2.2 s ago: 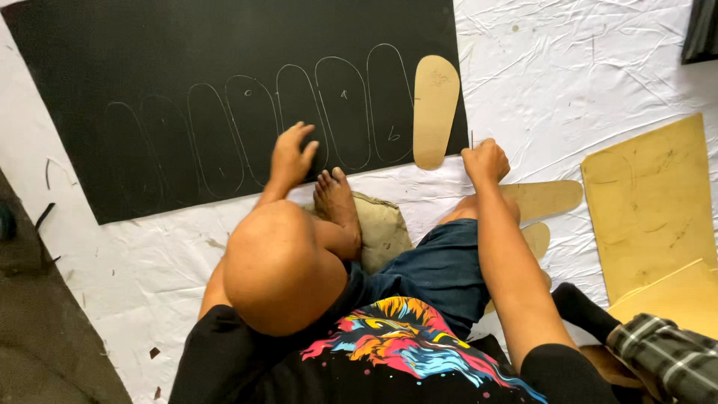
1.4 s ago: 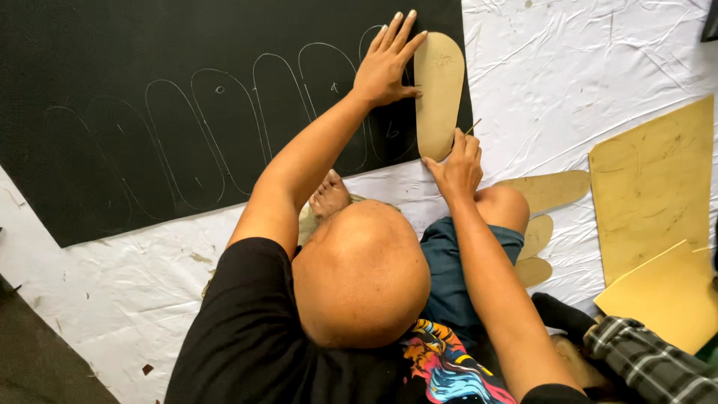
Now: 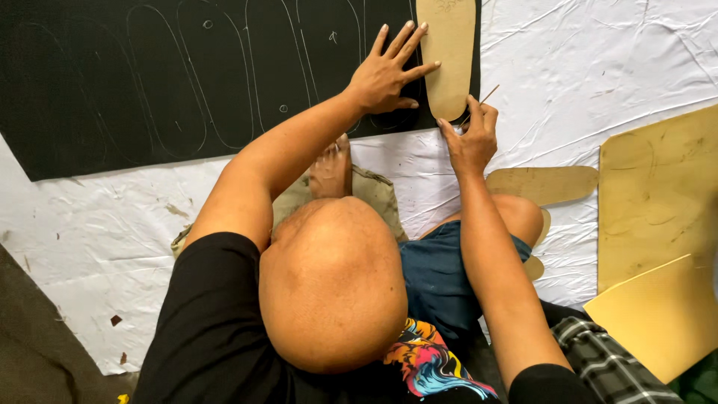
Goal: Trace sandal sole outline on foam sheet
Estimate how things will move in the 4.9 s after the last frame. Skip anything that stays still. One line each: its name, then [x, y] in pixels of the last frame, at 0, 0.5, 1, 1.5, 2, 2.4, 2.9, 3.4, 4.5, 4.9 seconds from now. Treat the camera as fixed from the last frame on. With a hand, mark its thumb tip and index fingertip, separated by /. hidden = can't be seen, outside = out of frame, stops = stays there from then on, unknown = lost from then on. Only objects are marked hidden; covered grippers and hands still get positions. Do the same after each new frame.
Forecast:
tan cardboard sole template: [448, 54] [446, 50] [450, 45] [452, 43] [453, 39] [454, 44] stops
thin tracing pen refill: [482, 102] [479, 104] [487, 101] [487, 99] [488, 95] [502, 114] [564, 72] outside outside [441, 5]
left hand: [416, 108]/[440, 62] [423, 114]/[445, 65] [429, 110]/[449, 66] [433, 108]/[453, 67] [431, 111]/[453, 70] [430, 105]/[451, 66] [429, 103]/[456, 67] [446, 87]/[458, 56] [456, 57]/[472, 25] [458, 66]/[464, 42]
right hand: [440, 119]/[468, 96] [438, 118]/[466, 98] [441, 117]/[473, 93] [446, 118]/[476, 97] [446, 120]/[476, 98] [475, 114]/[504, 94] [565, 76]/[567, 64] outside outside outside

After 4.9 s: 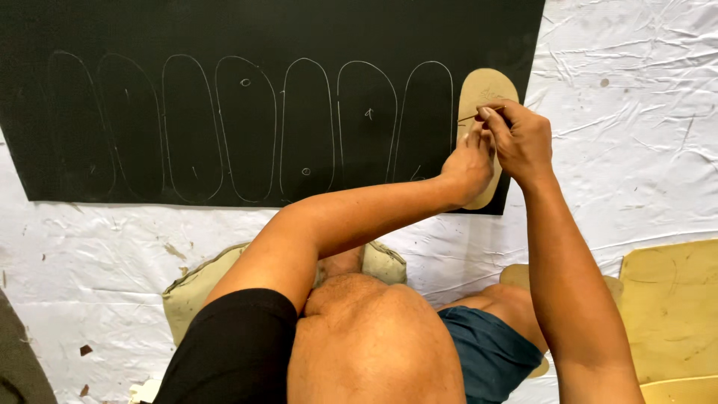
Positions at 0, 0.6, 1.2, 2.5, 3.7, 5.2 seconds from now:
tan cardboard sole template: [484, 137] [485, 136] [483, 137] [478, 133] [484, 139] [128, 134]
thin tracing pen refill: [476, 116] [505, 114] [473, 111] [457, 151] [515, 161] [505, 154]
left hand: [481, 163]/[490, 140] [481, 157]/[492, 132] [474, 164]/[481, 151] [521, 135]/[506, 127] [485, 137]/[513, 63] [151, 195]/[150, 201]
right hand: [483, 109]/[479, 109] [508, 97]/[501, 101] [475, 106]/[469, 103] [450, 170]/[448, 177] [506, 189]/[510, 168] [519, 155]/[512, 144]

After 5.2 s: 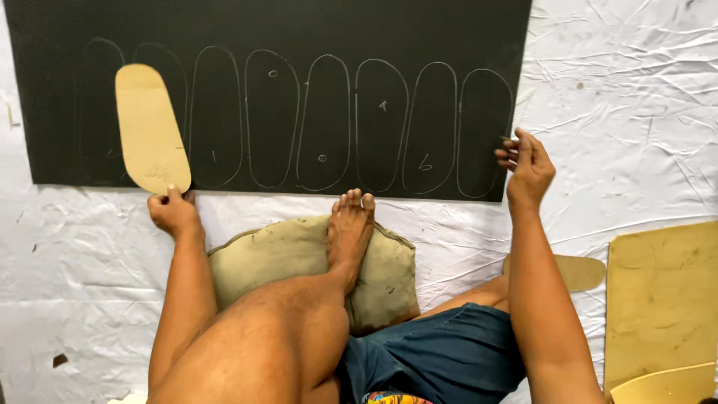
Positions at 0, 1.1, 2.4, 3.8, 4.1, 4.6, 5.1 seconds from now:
tan cardboard sole template: [151, 129] [211, 104] [428, 149] [514, 32] [511, 33] [517, 32] [516, 30]
large black foam sheet: [273, 62] [256, 54] [274, 72] [282, 75] stops
thin tracing pen refill: [512, 140] [447, 154] [516, 172] hidden hidden [558, 75] [551, 72]
left hand: [172, 185]/[169, 192] [214, 171]/[204, 164] [134, 190]/[123, 197] [237, 106]/[208, 86] [282, 68]/[266, 31] [500, 57]/outside [498, 59]/outside
right hand: [524, 139]/[517, 131] [457, 141]/[448, 138] [505, 170]/[514, 167] [534, 66]/[544, 60] [532, 68]/[541, 59] [542, 82]/[550, 71] [521, 90]/[543, 68]

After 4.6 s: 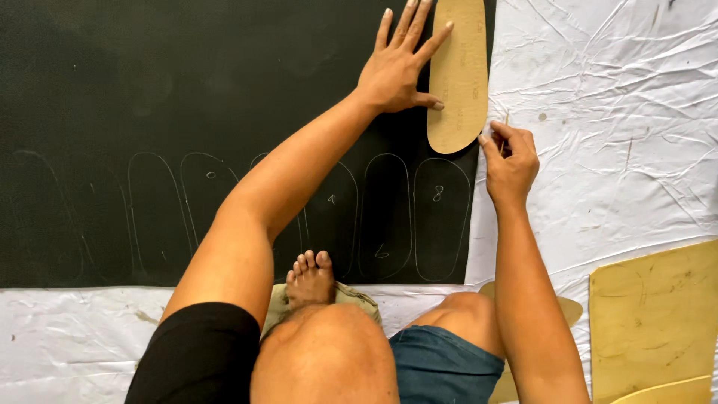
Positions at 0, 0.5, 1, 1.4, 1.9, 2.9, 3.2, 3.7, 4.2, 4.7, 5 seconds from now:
tan cardboard sole template: [458, 72] [456, 70] [454, 68] [460, 62] [322, 21] [447, 60] [452, 65] [452, 65] [452, 66] [455, 69] [456, 70]
thin tracing pen refill: [505, 126] [496, 125] [493, 129] [498, 127] [499, 78] [475, 131] [486, 131] [495, 148] [493, 151] stops
left hand: [439, 108]/[452, 23] [437, 110]/[446, 19] [451, 76]/outside [446, 7]/outside [283, 80]/[263, 61] [436, 154]/[423, 171] [438, 114]/[447, 41] [440, 119]/[449, 44] [438, 122]/[450, 46] [438, 128]/[453, 53] [442, 111]/[455, 40]
right hand: [489, 134]/[496, 121] [466, 144]/[486, 122] [452, 148]/[481, 124] [452, 147]/[483, 122] [481, 69]/[493, 64] [464, 124]/[475, 114] [472, 130]/[480, 117] [465, 153]/[482, 141] [461, 148]/[482, 140] stops

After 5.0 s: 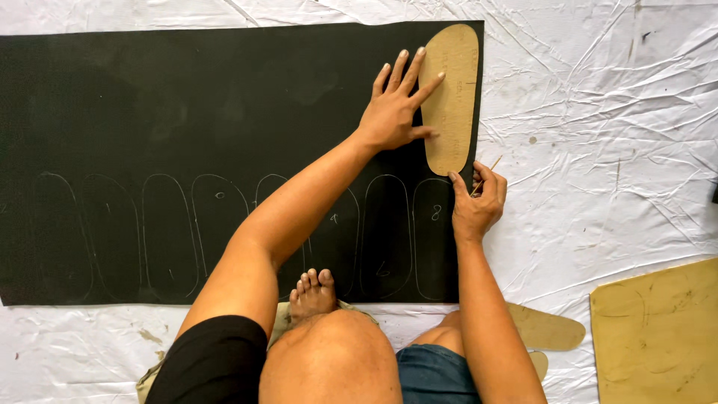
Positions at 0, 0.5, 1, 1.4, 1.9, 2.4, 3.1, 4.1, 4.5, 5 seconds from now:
tan cardboard sole template: [450, 99] [451, 100] [430, 101] [175, 187] [76, 278] [181, 275] [124, 265] outside [87, 247] [147, 186]
large black foam sheet: [222, 164] [222, 164] [222, 164] [216, 167] [210, 157] [267, 114] [281, 102] [345, 119] stops
thin tracing pen refill: [486, 176] [486, 176] [470, 188] hidden hidden hidden hidden [454, 246] [261, 232] [288, 191]
left hand: [437, 135]/[447, 73] [449, 67]/[439, 18] [408, 78]/[402, 77] [173, 205]/[167, 204] [92, 295]/[93, 308] [166, 281]/[162, 279] [101, 275]/[90, 277] outside [109, 250]/[100, 240] [175, 224]/[178, 218]
right hand: [453, 172]/[475, 163] [452, 174]/[475, 165] [451, 180]/[468, 170] [462, 190]/[472, 187] [464, 172]/[476, 172] unknown

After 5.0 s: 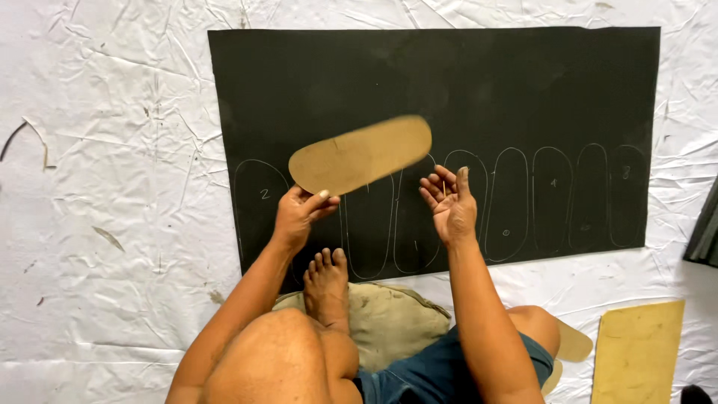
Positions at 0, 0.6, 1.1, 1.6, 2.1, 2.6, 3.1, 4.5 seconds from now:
tan cardboard sole template: [360, 155] [600, 201] [663, 213] [566, 179] [526, 158] [458, 96] [275, 117] [254, 128]
thin tracing pen refill: [445, 189] [581, 198] [692, 206] [576, 198] [485, 126] [499, 108] [359, 88] [344, 108]
left hand: [329, 195]/[326, 191] [355, 226]/[359, 216] [318, 215]/[321, 210] [246, 222]/[233, 209] [222, 154]/[212, 143] [209, 139]/[203, 132] [224, 147]/[208, 124] [234, 153]/[211, 122]
right hand: [452, 170]/[432, 171] [575, 209]/[584, 215] [667, 217]/[687, 210] [538, 178]/[575, 193] [443, 138]/[462, 121] [454, 118]/[483, 112] [325, 139]/[330, 97] [324, 145]/[327, 112]

